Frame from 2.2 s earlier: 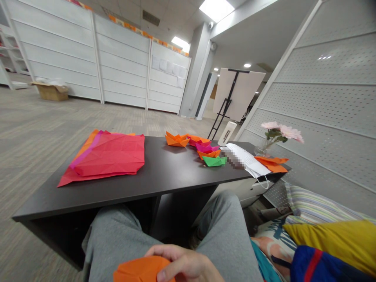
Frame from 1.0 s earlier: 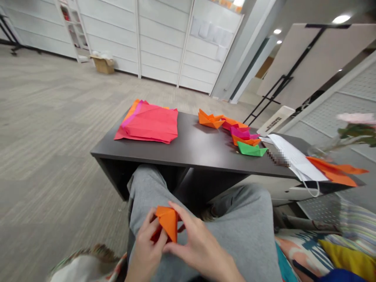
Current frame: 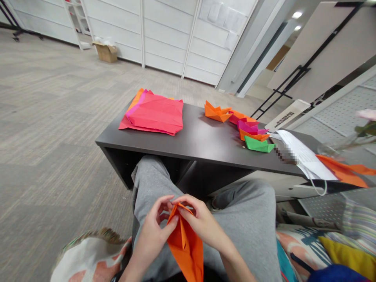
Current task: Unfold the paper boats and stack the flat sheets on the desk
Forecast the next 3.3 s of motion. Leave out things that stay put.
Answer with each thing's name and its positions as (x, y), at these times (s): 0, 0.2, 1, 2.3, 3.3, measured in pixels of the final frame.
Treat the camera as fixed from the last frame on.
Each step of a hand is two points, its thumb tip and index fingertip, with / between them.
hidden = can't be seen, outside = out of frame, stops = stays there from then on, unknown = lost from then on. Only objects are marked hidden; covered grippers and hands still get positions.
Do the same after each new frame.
orange origami paper: (185, 241) (181, 238) (181, 239) (180, 211) (189, 204)
left hand: (176, 214)/(173, 199) (173, 206)/(173, 208) (171, 206)/(173, 205) (177, 214)/(175, 195) (175, 210)/(167, 198)
right hand: (179, 208)/(172, 206) (181, 201)/(182, 204) (181, 198)/(184, 196) (182, 203)/(174, 197) (199, 193)/(194, 195)

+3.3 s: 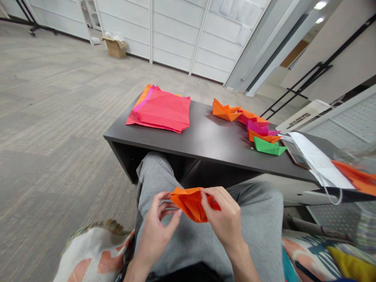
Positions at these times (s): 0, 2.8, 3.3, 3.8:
orange origami paper: (194, 204) (264, 149) (291, 168) (322, 179)
right hand: (205, 193)/(199, 195) (275, 159)/(261, 156) (320, 153)/(303, 159) (341, 158)/(316, 152)

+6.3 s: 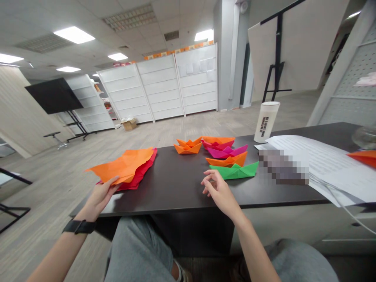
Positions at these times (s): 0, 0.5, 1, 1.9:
orange origami paper: (122, 166) (132, 165) stops
left hand: (119, 178)/(117, 175) (139, 158)/(136, 156) (146, 165)/(148, 161) (180, 157)/(181, 153)

